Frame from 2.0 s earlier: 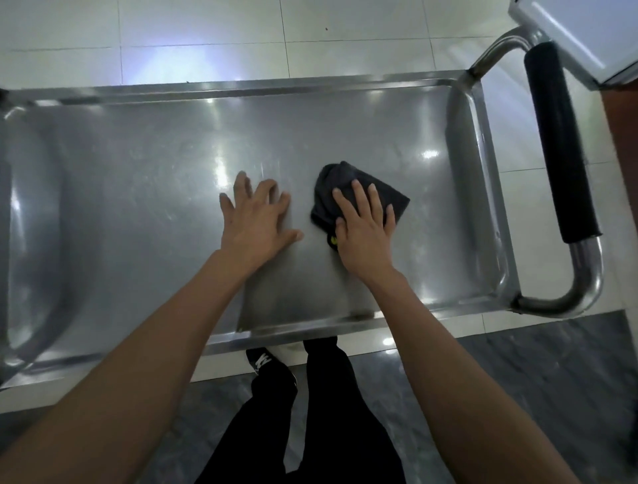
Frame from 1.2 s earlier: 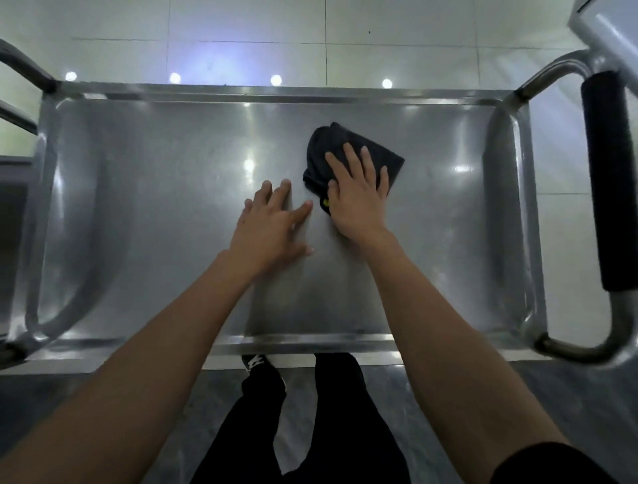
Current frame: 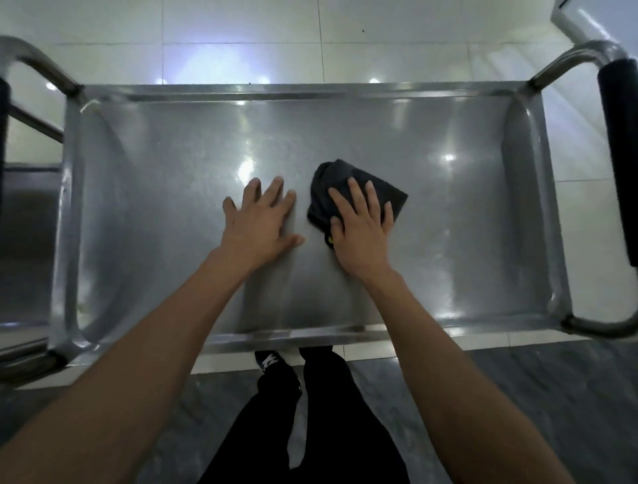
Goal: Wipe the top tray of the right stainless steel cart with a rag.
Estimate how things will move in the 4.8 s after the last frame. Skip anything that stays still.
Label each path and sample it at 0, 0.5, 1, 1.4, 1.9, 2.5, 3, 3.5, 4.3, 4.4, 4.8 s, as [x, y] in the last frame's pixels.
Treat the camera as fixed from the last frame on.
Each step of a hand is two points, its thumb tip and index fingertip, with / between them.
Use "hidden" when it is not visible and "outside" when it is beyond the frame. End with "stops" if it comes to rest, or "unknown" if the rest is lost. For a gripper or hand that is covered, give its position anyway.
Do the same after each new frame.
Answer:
dark gray rag: [353, 201] [320, 116] [313, 237] [296, 304] [270, 177] [256, 153] [247, 308] [221, 241] [187, 145] [187, 178] [181, 289]
left hand: [301, 238]/[289, 191] [297, 235]/[288, 186] [259, 248]/[261, 200] [228, 247]/[221, 209] [228, 247]/[212, 197] [224, 243]/[212, 197] [179, 259]/[179, 216] [165, 260]/[157, 217] [166, 256]/[155, 212] [164, 261]/[152, 218] [114, 291]/[102, 266]
right hand: [337, 218]/[336, 190] [307, 134]/[302, 111] [296, 256]/[297, 227] [280, 324]/[283, 292] [255, 195]/[255, 168] [242, 171]/[240, 144] [230, 331]/[232, 298] [204, 262]/[205, 232] [175, 166]/[169, 141] [174, 200]/[170, 173] [168, 319]/[163, 285]

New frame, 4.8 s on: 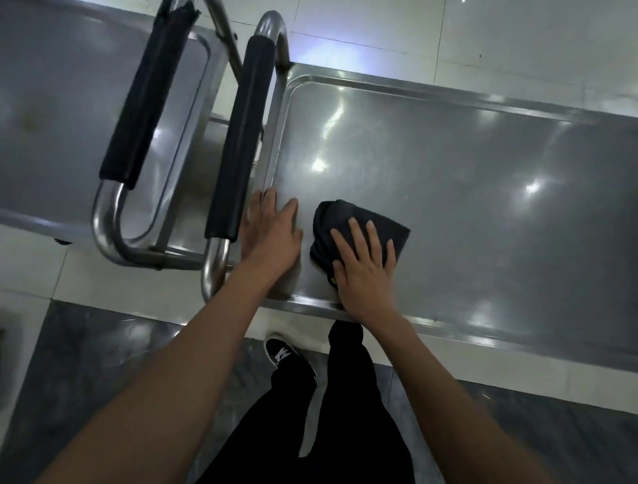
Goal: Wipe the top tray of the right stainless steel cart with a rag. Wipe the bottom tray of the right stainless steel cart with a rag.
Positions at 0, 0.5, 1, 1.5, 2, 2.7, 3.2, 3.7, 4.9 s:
dark gray rag: [357, 239] [339, 240] [338, 126] [340, 123] [372, 254] [385, 302] [384, 385] [337, 358] [286, 271]
left hand: [297, 226]/[292, 202] [294, 220]/[293, 194] [311, 212]/[293, 194] [292, 220]/[292, 188] [321, 248]/[313, 240] [329, 352]/[326, 325] [338, 417]/[332, 385] [289, 370]/[291, 347] [282, 298]/[284, 291]
right hand: [339, 263]/[338, 232] [322, 264]/[315, 233] [326, 144]/[319, 119] [329, 142]/[321, 119] [362, 277]/[357, 256] [400, 319]/[397, 293] [404, 406]/[403, 380] [347, 372]/[346, 356] [289, 272]/[289, 260]

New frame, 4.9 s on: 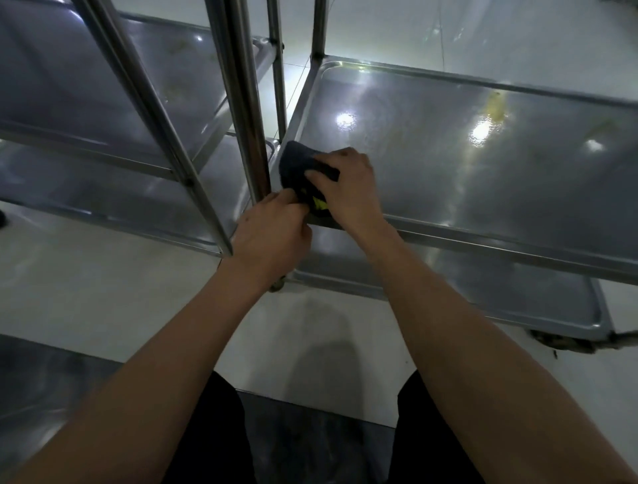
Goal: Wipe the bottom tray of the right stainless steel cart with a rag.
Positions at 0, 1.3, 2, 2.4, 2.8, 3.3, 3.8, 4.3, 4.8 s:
dark gray rag: [309, 175] [405, 187] [549, 208] [508, 195] [389, 155] [336, 136] [386, 143] [532, 168] [519, 161]
left hand: [298, 222]/[302, 216] [360, 204]/[350, 192] [364, 200]/[345, 205] [359, 199]/[343, 190] [357, 201]/[345, 189] [362, 198]/[347, 185] [368, 199]/[342, 195] [381, 182]/[363, 173] [377, 182]/[346, 173]
right hand: [314, 169]/[314, 158] [401, 190]/[391, 171] [544, 210]/[539, 190] [499, 195]/[496, 174] [377, 155]/[371, 137] [326, 137]/[316, 123] [373, 147]/[367, 132] [517, 172]/[521, 153] [509, 163]/[505, 148]

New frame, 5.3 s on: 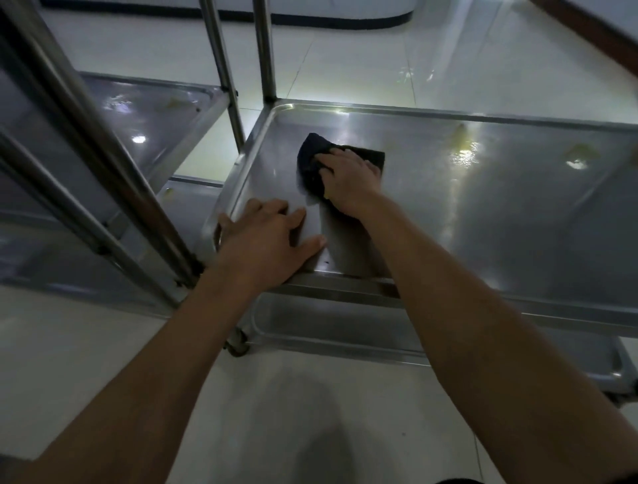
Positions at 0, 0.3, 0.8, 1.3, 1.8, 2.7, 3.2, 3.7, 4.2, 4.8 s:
dark gray rag: [336, 167] [287, 164] [346, 163] [508, 185] [352, 183] [401, 233] [397, 237] [463, 257] [615, 234] [605, 268]
left hand: [324, 236]/[301, 212] [322, 234]/[302, 208] [323, 237]/[302, 211] [326, 237]/[301, 214] [323, 237]/[300, 216] [319, 236]/[305, 238] [333, 257]/[325, 256] [426, 276]/[425, 270] [556, 262]/[551, 243] [539, 264]/[527, 257]
right hand: [324, 167]/[317, 154] [274, 163]/[262, 152] [338, 166]/[326, 153] [499, 189]/[492, 174] [342, 188]/[333, 170] [391, 242]/[384, 217] [392, 246]/[385, 223] [495, 269]/[478, 241] outside [597, 274]/[585, 238]

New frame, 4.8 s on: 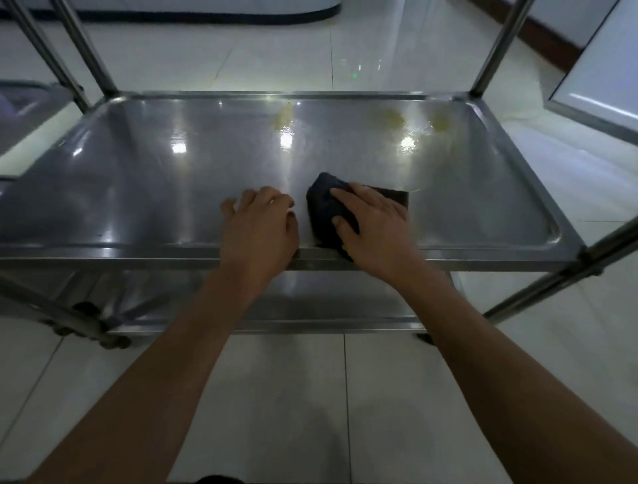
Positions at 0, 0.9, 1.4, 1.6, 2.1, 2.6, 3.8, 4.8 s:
dark gray rag: [351, 212] [356, 207] [498, 209] [518, 210] [412, 197] [327, 185] [406, 172] [467, 160]
left hand: [287, 213]/[289, 210] [293, 223]/[290, 205] [285, 230]/[293, 214] [285, 234]/[295, 212] [298, 216]/[305, 216] [297, 215]/[296, 210] [326, 207]/[323, 209] [329, 204]/[323, 201]
right hand: [338, 217]/[338, 188] [347, 213]/[337, 193] [493, 214]/[483, 196] [511, 213]/[501, 195] [399, 198]/[392, 178] [315, 188]/[305, 170] [391, 177]/[385, 157] [459, 164]/[451, 148]

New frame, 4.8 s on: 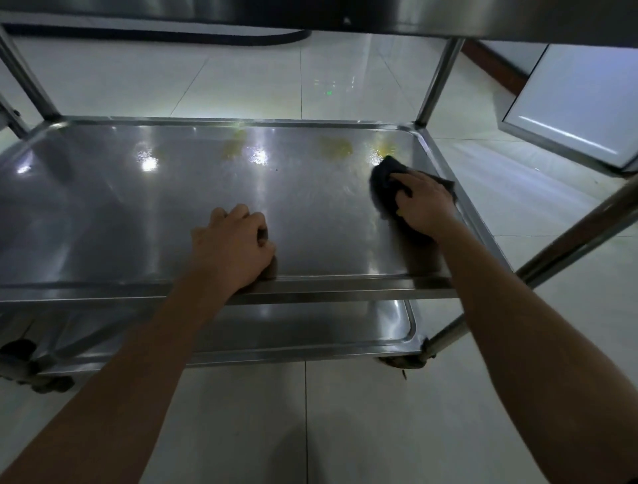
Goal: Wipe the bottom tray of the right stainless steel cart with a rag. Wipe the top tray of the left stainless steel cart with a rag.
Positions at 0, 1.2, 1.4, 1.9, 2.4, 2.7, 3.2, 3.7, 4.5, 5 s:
dark gray rag: [408, 189] [375, 196] [414, 210] [399, 254] [259, 270] [264, 287] [296, 284] outside hidden hidden
left hand: [267, 238]/[262, 234] [261, 244]/[260, 241] [260, 245]/[258, 246] [220, 264]/[226, 263] [205, 280]/[209, 283] [202, 280]/[205, 295] [256, 285]/[256, 282] [229, 450]/[260, 354] unknown
right hand: [400, 193]/[393, 177] [366, 201]/[358, 186] [403, 214]/[397, 196] [393, 261]/[385, 239] [243, 291]/[242, 265] [265, 310]/[261, 282] [316, 294]/[310, 269] outside unknown

